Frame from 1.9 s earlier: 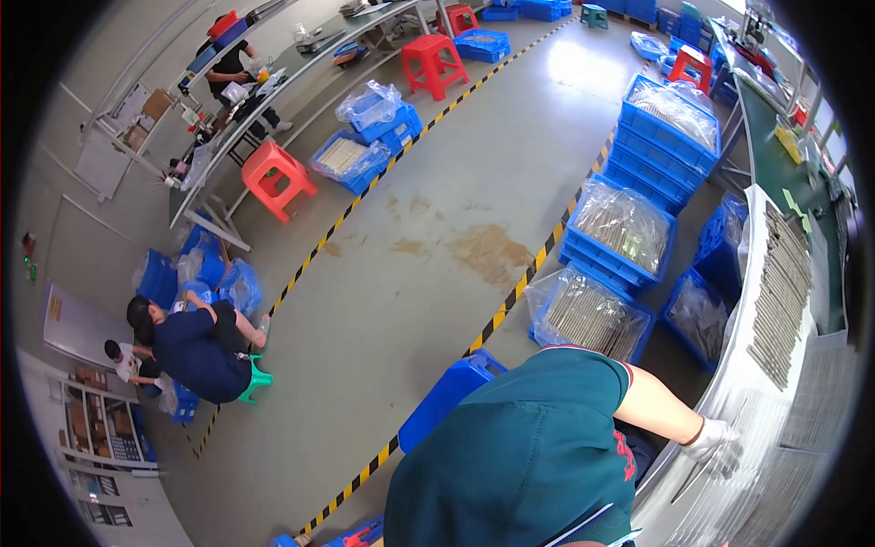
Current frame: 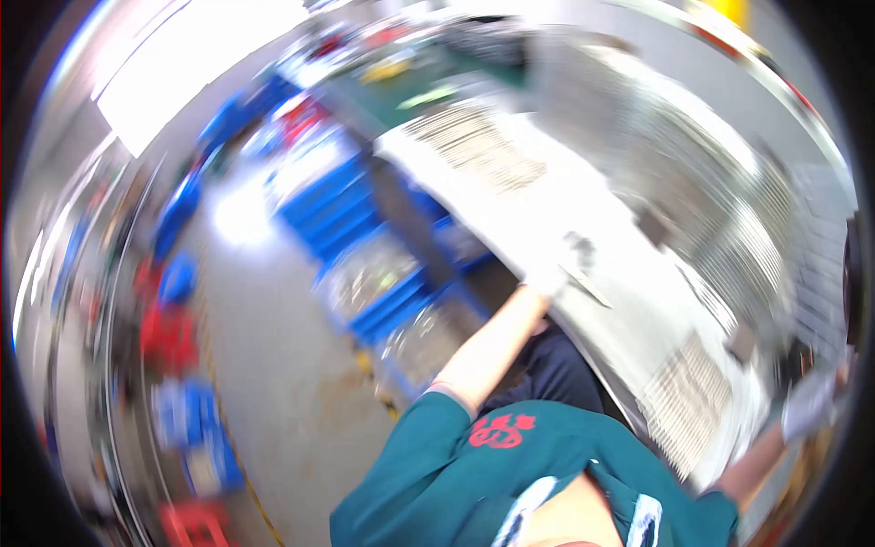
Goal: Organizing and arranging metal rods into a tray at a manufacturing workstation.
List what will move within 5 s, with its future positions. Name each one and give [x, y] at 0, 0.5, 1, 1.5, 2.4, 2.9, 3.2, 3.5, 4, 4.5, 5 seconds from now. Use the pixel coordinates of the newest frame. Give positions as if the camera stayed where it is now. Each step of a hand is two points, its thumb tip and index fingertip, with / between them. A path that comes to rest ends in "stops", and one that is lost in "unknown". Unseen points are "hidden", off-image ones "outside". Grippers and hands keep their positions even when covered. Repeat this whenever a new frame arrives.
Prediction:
metal rod: [580, 282] [551, 267] [547, 267] [546, 270] [548, 270] [636, 303] [772, 264] [762, 267] hidden hidden hidden
left hand: [564, 239]/[580, 236] [527, 229]/[553, 228] [525, 230]/[549, 229] [525, 231]/[547, 231] [527, 233]/[549, 231] [660, 288]/[665, 297] [567, 249]/[596, 264] [528, 230]/[563, 236] [582, 250]/[577, 248] stops

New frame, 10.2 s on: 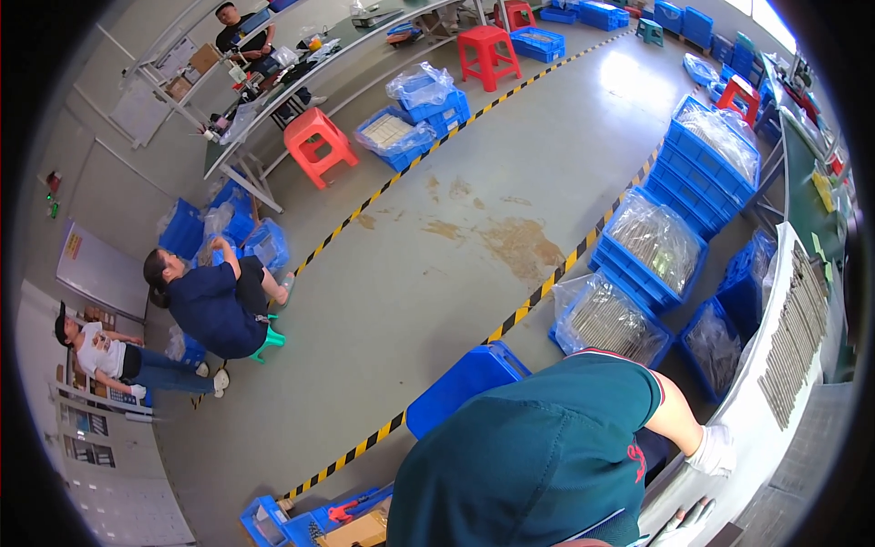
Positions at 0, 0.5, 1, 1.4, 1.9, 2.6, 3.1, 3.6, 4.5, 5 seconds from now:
right hand: [684, 511]/[705, 499] [679, 514]/[700, 500] [679, 514]/[699, 500] [684, 512]/[701, 502] [679, 511]/[702, 497] [683, 513]/[714, 506] [680, 516]/[711, 511] [680, 515]/[708, 506] [680, 524]/[696, 507] [667, 523]/[688, 505]

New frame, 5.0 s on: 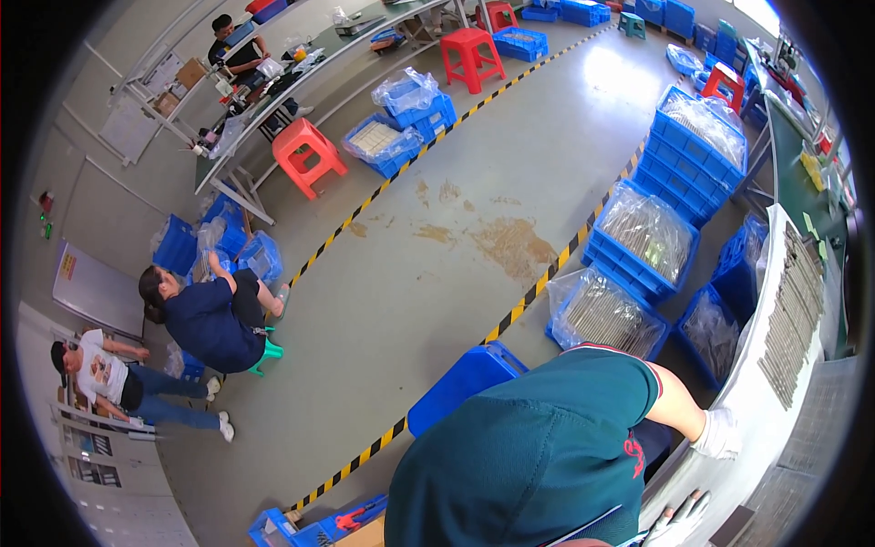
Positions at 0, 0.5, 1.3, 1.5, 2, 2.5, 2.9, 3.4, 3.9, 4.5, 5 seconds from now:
left hand: [729, 457]/[724, 450] [726, 454]/[724, 448] [730, 452]/[729, 447] [729, 453]/[728, 447] [730, 456]/[726, 451] [730, 458]/[726, 451] [731, 456]/[728, 451] [734, 457]/[743, 452] stops
right hand: [677, 511]/[697, 492] [677, 519]/[706, 509] [650, 540]/[682, 533] [646, 535]/[676, 529] [663, 507]/[690, 494] [654, 525]/[680, 514] unknown

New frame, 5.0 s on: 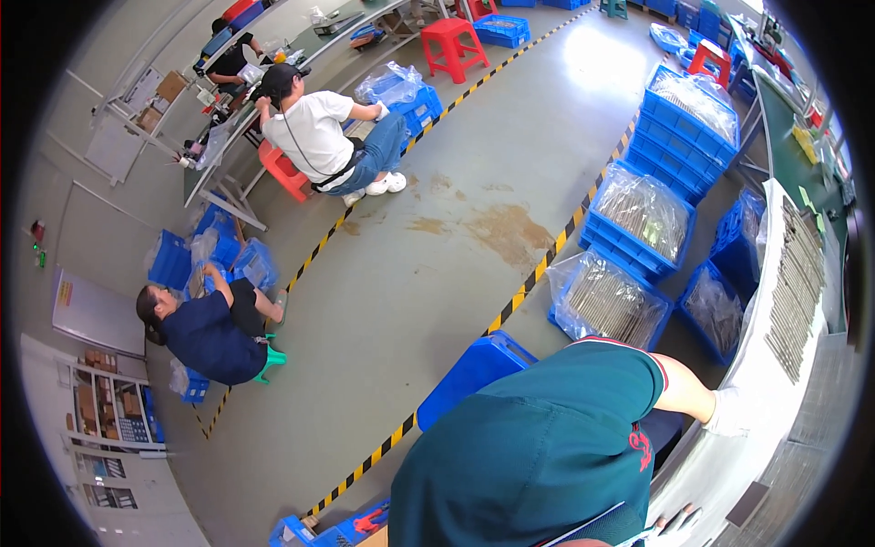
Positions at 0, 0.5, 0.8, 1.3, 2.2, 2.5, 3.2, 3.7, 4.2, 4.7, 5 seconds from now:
left hand: [746, 435]/[757, 428] [745, 434]/[756, 426] [744, 434]/[753, 425] [747, 433]/[755, 426] [746, 433]/[753, 425] [743, 434]/[752, 427] [739, 429]/[744, 422] [737, 435]/[742, 428] [738, 430]/[743, 422] [738, 405]/[738, 405] [696, 493]/[707, 488]
right hand: [678, 525]/[694, 511] [664, 508]/[686, 498] [662, 513]/[693, 502] [661, 521]/[696, 509] unknown

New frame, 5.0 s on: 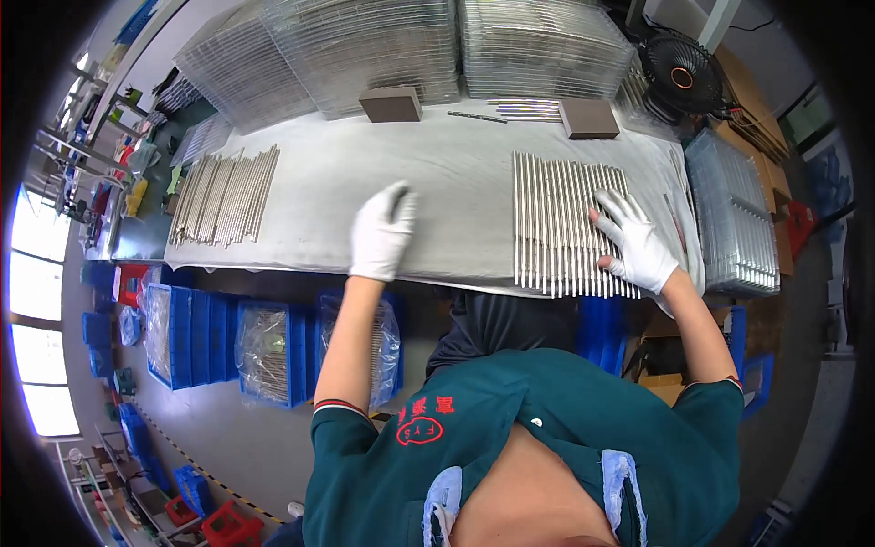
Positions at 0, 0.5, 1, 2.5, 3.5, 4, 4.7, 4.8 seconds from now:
row of metal rods: [573, 226] [561, 228] [511, 224] [500, 228] stops
metal rod: hidden hidden hidden [481, 227] [481, 227] [478, 239] [398, 229] [398, 232]
left hand: [412, 202]/[403, 188] [567, 261]/[558, 208] [483, 302]/[470, 242] [469, 309]/[469, 252] [482, 308]/[490, 327] [487, 299]/[494, 323] [387, 272]/[418, 288] [393, 273]/[418, 291]
right hand: [595, 265]/[591, 210] [578, 267]/[572, 214] [503, 288]/[478, 235] [522, 276]/[503, 232] [491, 164]/[486, 150] [489, 174]/[488, 168] [413, 229]/[393, 202] [440, 233]/[424, 205]

